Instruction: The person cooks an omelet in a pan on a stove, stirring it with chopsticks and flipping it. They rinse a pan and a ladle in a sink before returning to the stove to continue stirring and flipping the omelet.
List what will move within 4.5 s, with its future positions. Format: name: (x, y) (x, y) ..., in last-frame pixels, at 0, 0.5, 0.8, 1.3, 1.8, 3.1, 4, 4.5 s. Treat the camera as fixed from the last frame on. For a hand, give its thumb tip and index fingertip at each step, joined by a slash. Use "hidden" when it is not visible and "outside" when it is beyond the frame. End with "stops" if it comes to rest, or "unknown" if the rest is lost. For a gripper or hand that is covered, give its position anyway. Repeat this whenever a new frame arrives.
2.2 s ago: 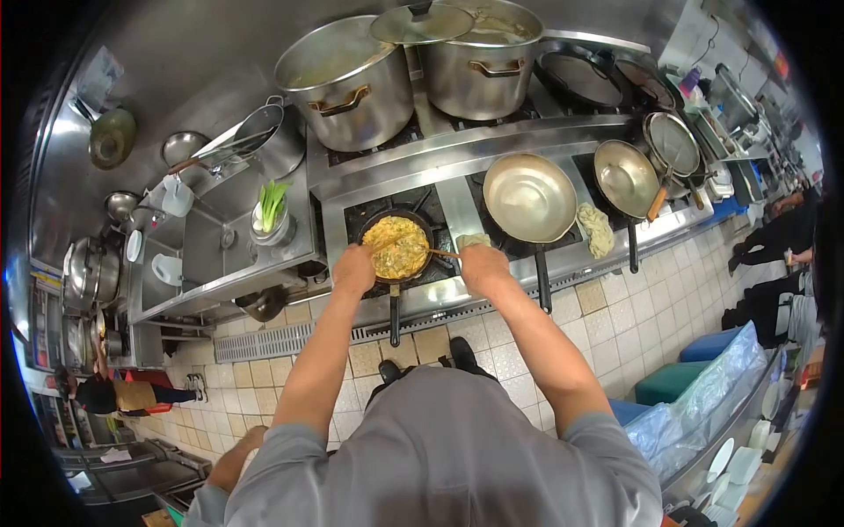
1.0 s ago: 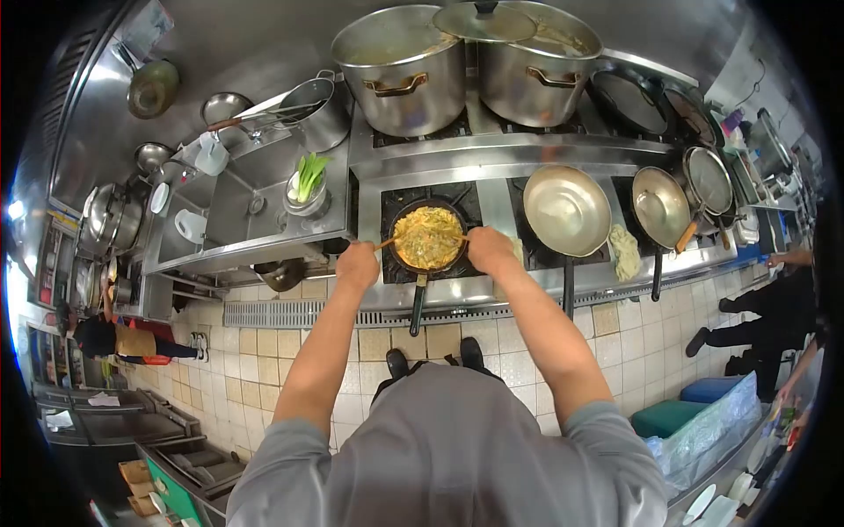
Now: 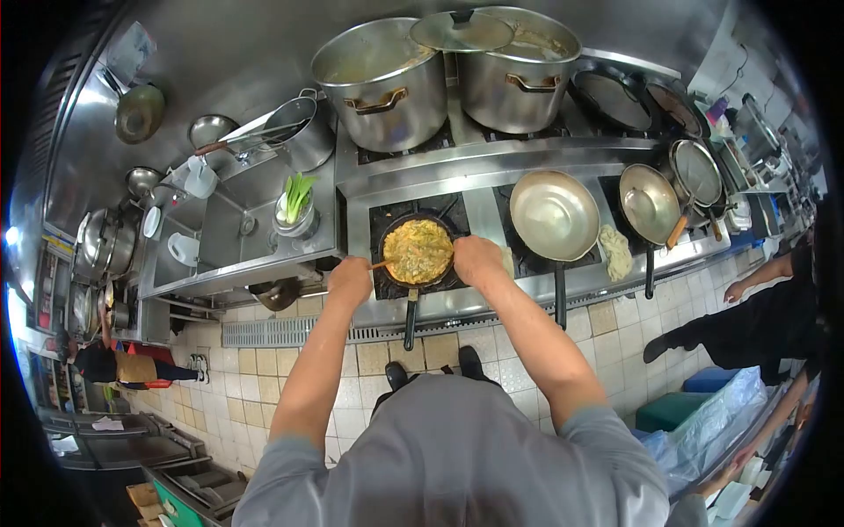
long wooden chopstick: (380, 265) (380, 247) (378, 265) (378, 280) (332, 332) (280, 384) (312, 391) (327, 387)
long wooden chopstick: (450, 250) (443, 249) (454, 258) (463, 276) (464, 273) (283, 387) (314, 393) (329, 390)
left hand: (361, 278)/(369, 269) (369, 261)/(371, 255) (363, 285)/(371, 271) (374, 313)/(378, 309) (342, 344)/(349, 340) (284, 388)/(290, 387) (321, 409)/(324, 410) (334, 403)/(337, 403)
right hand: (464, 253)/(462, 256) (462, 249)/(458, 250) (479, 269)/(474, 266) (491, 299)/(483, 293) (478, 290)/(473, 276) (394, 321)/(387, 326) (428, 336)/(430, 335) (444, 330)/(444, 334)

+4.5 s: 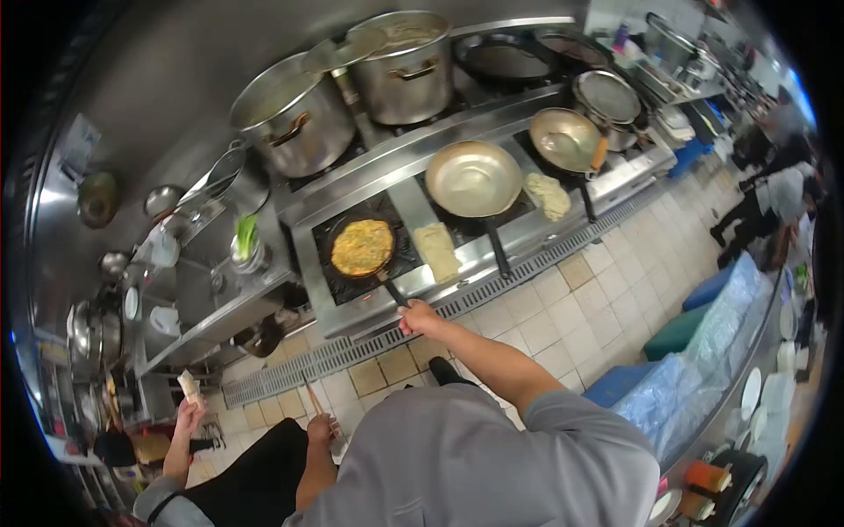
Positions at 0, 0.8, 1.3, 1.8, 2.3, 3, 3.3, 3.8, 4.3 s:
small black frying pan: (364, 250) (364, 248) (364, 248) (356, 253) (355, 246) (337, 265) (339, 270) (333, 276) (257, 101)
vegetable omelet: (363, 248) (362, 246) (362, 246) (353, 248) (354, 244) (336, 262) (337, 267) (331, 275) (220, 111)
long wooden chopstick: (316, 402) (314, 407) (313, 410) (300, 420) (264, 431) (233, 450) (226, 442) stops
long wooden chopstick: (319, 404) (317, 408) (316, 411) (304, 422) (266, 432) (235, 451) (228, 443) stops
left hand: (326, 415)/(330, 416) (325, 396)/(328, 397) (327, 425)/(331, 426) (317, 434)/(322, 434) (282, 440)/(284, 439) (244, 456)/(247, 456) (237, 452)/(242, 453) (236, 448)/(239, 448) (241, 454)/(244, 448)
right hand: (396, 311)/(399, 315) (580, 381)/(585, 377) (414, 298)/(411, 310) (376, 322)/(379, 328) (368, 316)/(372, 324) (329, 328)/(327, 338) (329, 330)/(327, 334) (333, 324)/(328, 334) (243, 232)/(253, 252)

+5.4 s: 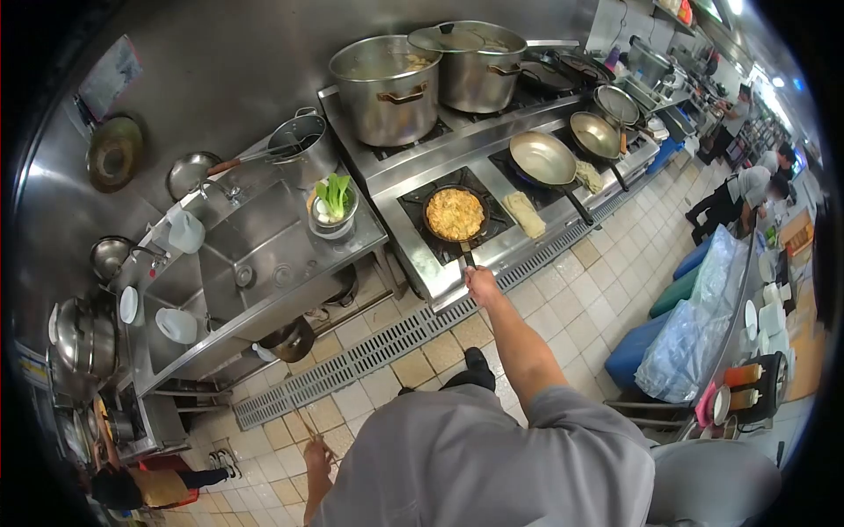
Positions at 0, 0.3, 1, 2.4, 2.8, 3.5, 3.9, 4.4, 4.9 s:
vegetable omelet: (454, 213) (458, 208) (473, 195) (482, 193) stops
long wooden chopstick: (313, 432) (327, 355) (443, 219) (459, 204) (455, 205) (460, 216) (462, 210) (467, 210) (471, 218)
long wooden chopstick: (315, 433) (330, 356) (513, 192) (493, 194) (490, 199) (507, 206) (515, 188) (515, 188) (513, 198)
left hand: (321, 437)/(325, 439) (342, 369)/(346, 373) (439, 234)/(434, 233) (448, 213)/(446, 211) (442, 214)/(440, 214) (447, 224)/(447, 221) (450, 223)/(450, 217) (460, 216)/(462, 211) (461, 220)/(463, 218)
right hand: (467, 268)/(466, 273) (479, 259)/(480, 266) (537, 202)/(532, 198) (513, 196)/(510, 198) (510, 200)/(507, 204) (525, 202)/(521, 205) (535, 186)/(533, 189) (535, 188)/(531, 190) (529, 198)/(524, 201)

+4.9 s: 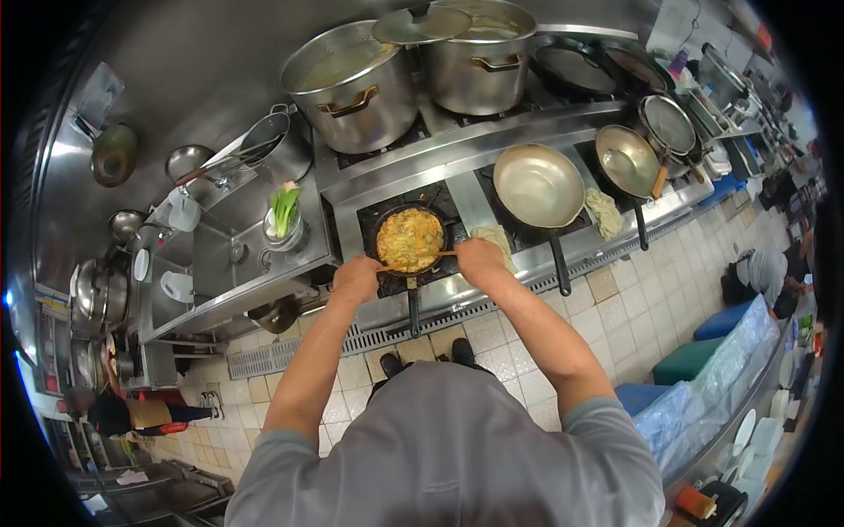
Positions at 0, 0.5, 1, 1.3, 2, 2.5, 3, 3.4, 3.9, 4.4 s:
long wooden chopstick: (388, 269) (370, 245) (371, 250) (376, 252) (388, 226) (377, 241) (378, 252) (374, 258) (402, 250) (401, 271)
long wooden chopstick: (446, 253) (426, 230) (417, 248) (422, 257) (451, 227) (449, 236) (435, 238) (449, 245) (449, 237) (453, 243)
left hand: (371, 272)/(380, 267) (346, 262)/(353, 252) (348, 268)/(355, 259) (356, 271)/(363, 260) (385, 244)/(390, 236) (361, 260)/(370, 247) (357, 271)/(365, 259) (351, 272)/(358, 265) (385, 269)/(393, 258) (382, 276)/(393, 267)
right hand: (467, 256)/(464, 257) (438, 242)/(437, 241) (437, 255)/(437, 255) (442, 267)/(442, 268) (469, 240)/(468, 239) (467, 245)/(465, 245) (457, 244)/(455, 245) (477, 246)/(475, 247) (474, 237)/(472, 237) (478, 242)/(477, 242)

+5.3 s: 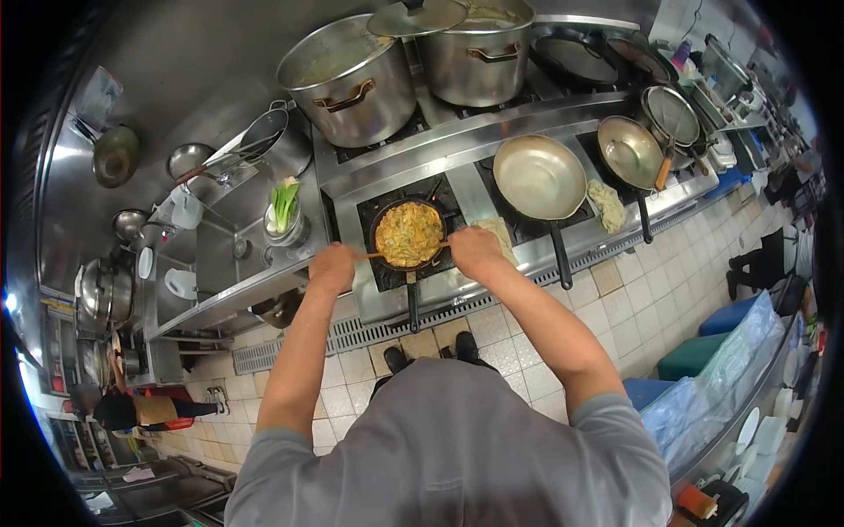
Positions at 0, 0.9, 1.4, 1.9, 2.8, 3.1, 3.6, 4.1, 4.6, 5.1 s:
long wooden chopstick: (371, 256) (383, 229) (373, 239) (373, 253) (376, 247) (394, 242) (377, 261) (313, 374) (294, 505) (299, 473)
long wooden chopstick: (439, 245) (444, 227) (447, 225) (425, 231) (461, 228) (451, 227) (458, 234) (318, 378) (304, 505) (302, 478)
left hand: (344, 269)/(353, 262) (376, 244)/(381, 234) (356, 262)/(363, 250) (355, 272)/(361, 263) (355, 266)/(358, 257) (388, 260)/(391, 256) (358, 278)/(363, 272) (308, 366)/(313, 371) (306, 498)/(310, 500) (310, 479)/(320, 482)
right hand: (461, 251)/(458, 250) (464, 240)/(464, 241) (466, 235)/(463, 236) (440, 242)/(440, 243) (487, 235)/(485, 236) (476, 229)/(474, 231) (490, 245)/(483, 240) (380, 349)/(374, 344) (488, 254)/(483, 236) (491, 267)/(484, 252)

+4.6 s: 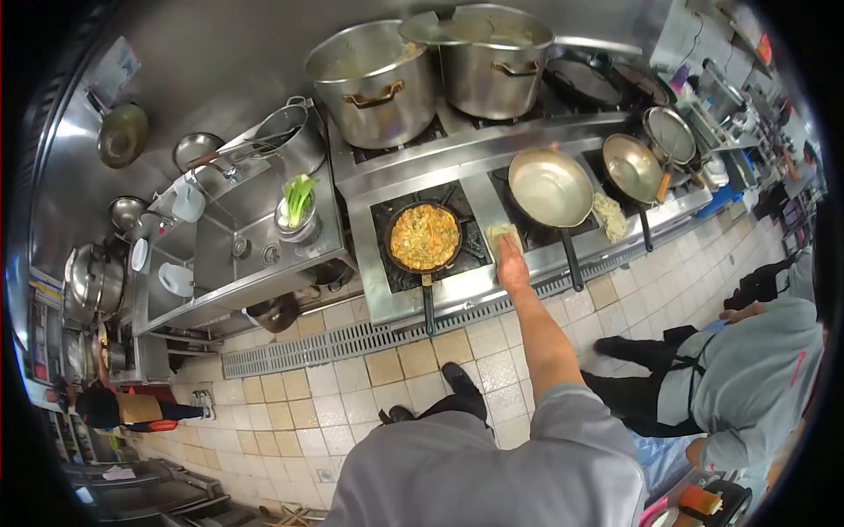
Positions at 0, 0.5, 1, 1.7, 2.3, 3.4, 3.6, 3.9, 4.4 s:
small black frying pan: (425, 238) (425, 238) (425, 238) (419, 250) (423, 256) (403, 77) (391, 176) (410, 264) (423, 252)
vegetable omelet: (425, 237) (425, 237) (425, 237) (420, 247) (424, 253) (392, 43) (400, 126) (416, 251) (429, 242)
long wooden chopstick: (290, 515) (298, 481) (299, 514) (281, 496) (282, 492) (283, 485) (273, 473) (290, 486) (284, 475)
long wooden chopstick: (301, 515) (302, 485) (299, 518) (279, 498) (285, 494) (285, 487) (275, 474) (289, 488) (286, 477)
left hand: (304, 508)/(307, 510) (310, 487)/(320, 490) (314, 516)/(324, 520) (296, 500)/(303, 505) (295, 498)/(301, 504) (294, 485)/(299, 491) (285, 479)/(293, 486) (308, 494)/(307, 499) (314, 497)/(304, 488)
right hand: (504, 257)/(500, 240) (506, 270)/(499, 256) (426, 313)/(417, 319) (415, 326)/(413, 337) (416, 331)/(412, 337) (432, 189)/(444, 212) (407, 251)/(410, 272) (415, 311)/(410, 324) (430, 314)/(428, 324)

